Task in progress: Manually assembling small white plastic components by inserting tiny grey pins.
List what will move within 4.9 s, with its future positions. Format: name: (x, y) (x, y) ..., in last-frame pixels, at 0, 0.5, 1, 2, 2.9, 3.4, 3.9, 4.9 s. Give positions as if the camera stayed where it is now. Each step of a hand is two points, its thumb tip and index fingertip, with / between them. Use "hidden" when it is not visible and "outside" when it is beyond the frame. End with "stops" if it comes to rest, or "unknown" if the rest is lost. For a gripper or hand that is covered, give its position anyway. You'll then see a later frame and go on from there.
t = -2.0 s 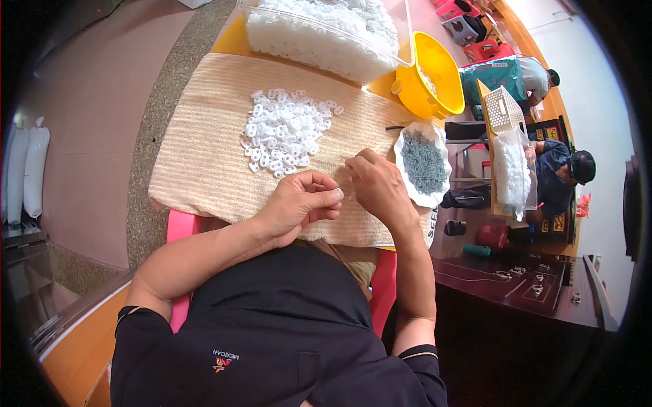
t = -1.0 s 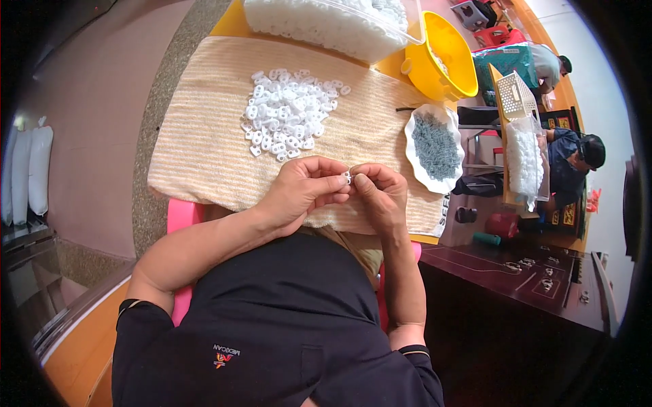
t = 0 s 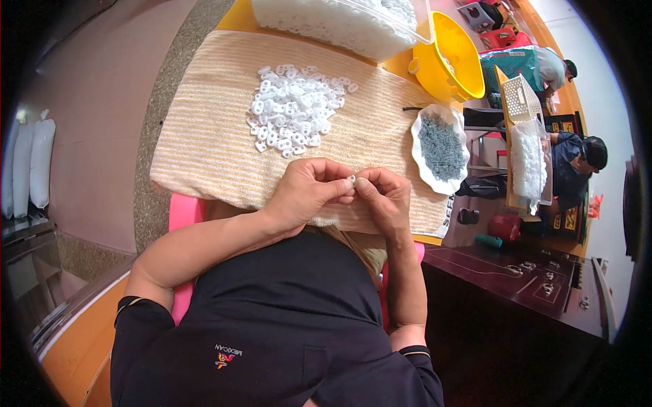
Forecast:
small white plastic component: (352, 180) (352, 178) (354, 177) (345, 165) (344, 166) (344, 163) (342, 163) (346, 168)
small white slotted plastic cap: (352, 88) (352, 88) (352, 88) (352, 88) (368, 117) (359, 119) (372, 137) (362, 163)
left hand: (349, 182)/(352, 176) (349, 180)/(352, 174) (349, 178)/(352, 172) (341, 167)/(342, 159) stops
right hand: (358, 181)/(355, 181) (362, 179)/(355, 178) (368, 177)/(358, 172) (361, 115)/(359, 103) (359, 116)/(362, 109) (365, 123)/(362, 116) (372, 144)/(371, 130) (365, 170)/(361, 154)

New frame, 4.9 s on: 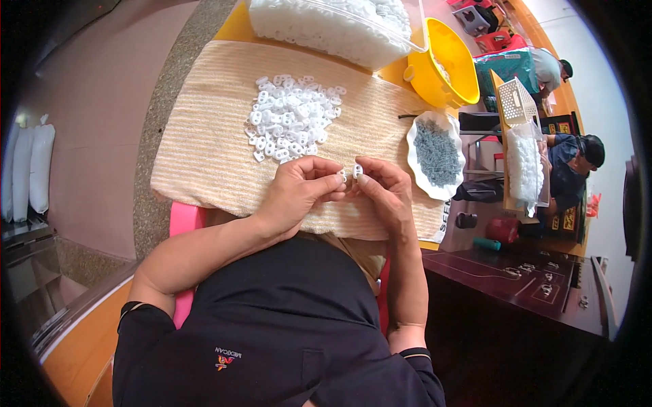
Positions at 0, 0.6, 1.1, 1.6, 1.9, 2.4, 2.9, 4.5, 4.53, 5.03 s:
small white plastic component: (342, 176) (342, 177) (342, 177) (343, 178) (345, 179) (347, 181) hidden (347, 183) (348, 183) (351, 187)
small white slotted plastic cap: (358, 171) (357, 174) (357, 175) (357, 175) (355, 177) (353, 179) (352, 180) (352, 182) stops
right hand: (361, 178)/(357, 162) (361, 181)/(355, 164) (361, 183)/(355, 166) (363, 183)/(356, 167) (360, 183)/(354, 168) (358, 186)/(351, 170) (358, 186)/(351, 172) (359, 188)/(350, 172) (359, 188)/(350, 172) (356, 192)/(351, 175)

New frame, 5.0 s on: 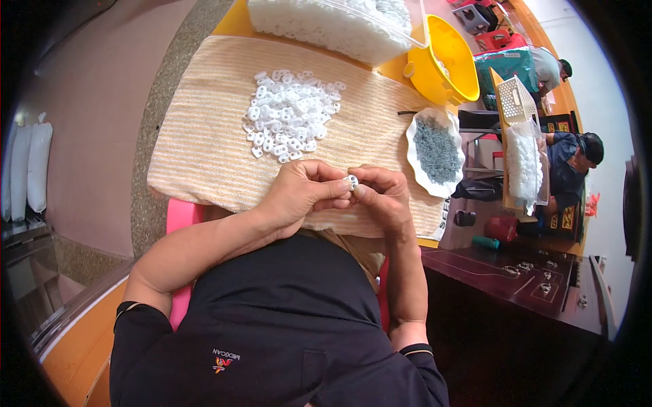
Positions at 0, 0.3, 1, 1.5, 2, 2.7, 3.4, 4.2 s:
left hand: (346, 182)/(346, 179) (348, 179)/(349, 176) (353, 192)/(348, 189) (349, 181)/(347, 184) (349, 181)/(349, 183) (350, 185)/(349, 187) (340, 166)/(346, 169) (340, 173)/(346, 168)
right hand: (356, 189)/(350, 171) (359, 187)/(352, 170) (360, 197)/(354, 181) (362, 186)/(363, 181) (479, 80)/(480, 77) (340, 112)/(342, 107) (355, 173)/(353, 175) (365, 160)/(362, 156)

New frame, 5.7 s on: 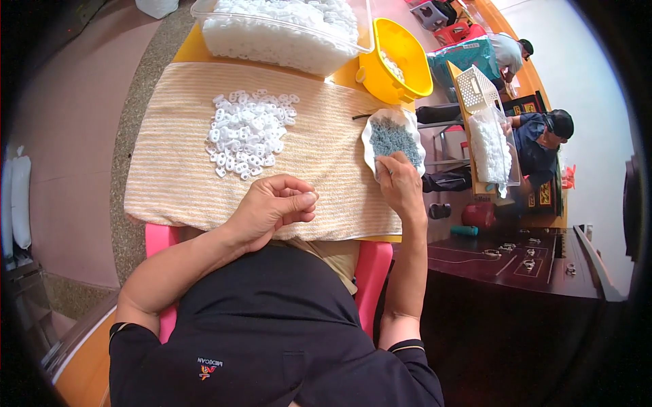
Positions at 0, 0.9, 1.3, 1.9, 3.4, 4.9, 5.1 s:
right hand: (382, 165)/(381, 162) (367, 168)/(373, 163) (372, 166)/(374, 163) (357, 179)/(355, 181) (322, 193)/(318, 197) (325, 182)/(321, 182) (338, 176)/(332, 177)

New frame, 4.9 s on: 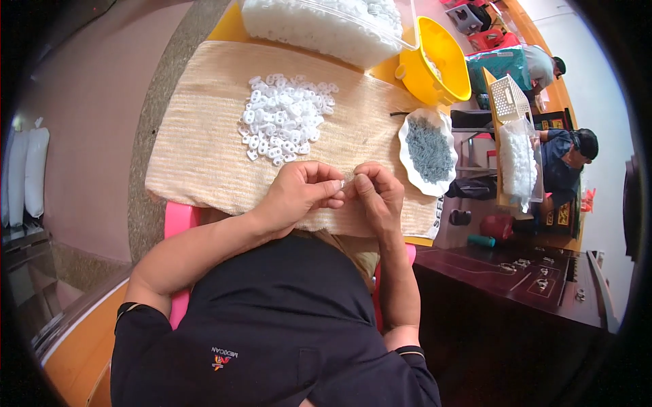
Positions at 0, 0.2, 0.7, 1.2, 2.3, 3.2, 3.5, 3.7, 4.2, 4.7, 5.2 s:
right hand: (358, 176)/(354, 176) (372, 171)/(366, 171) (403, 178)/(396, 178) (368, 177)/(363, 176) (351, 182)/(346, 181) (351, 183)/(346, 181) unknown

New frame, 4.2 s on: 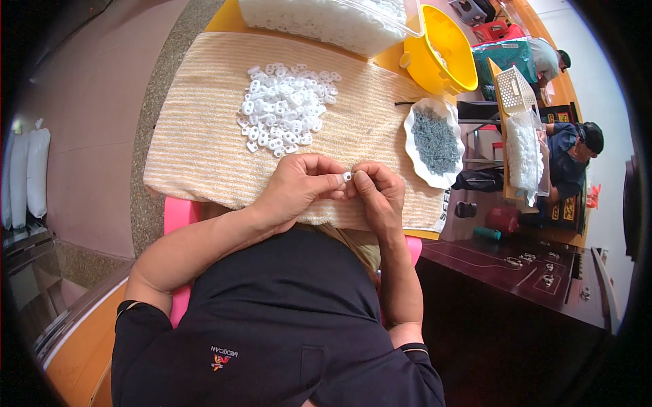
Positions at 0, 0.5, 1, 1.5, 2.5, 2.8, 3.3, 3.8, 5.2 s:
right hand: (358, 174)/(352, 173) (356, 175)/(351, 173) (354, 176)/(350, 173) (356, 176)/(351, 175) (352, 176)/(348, 180) (350, 178)/(347, 182) (351, 179)/(347, 184) (362, 171)/(356, 168) (345, 127)/(344, 116)

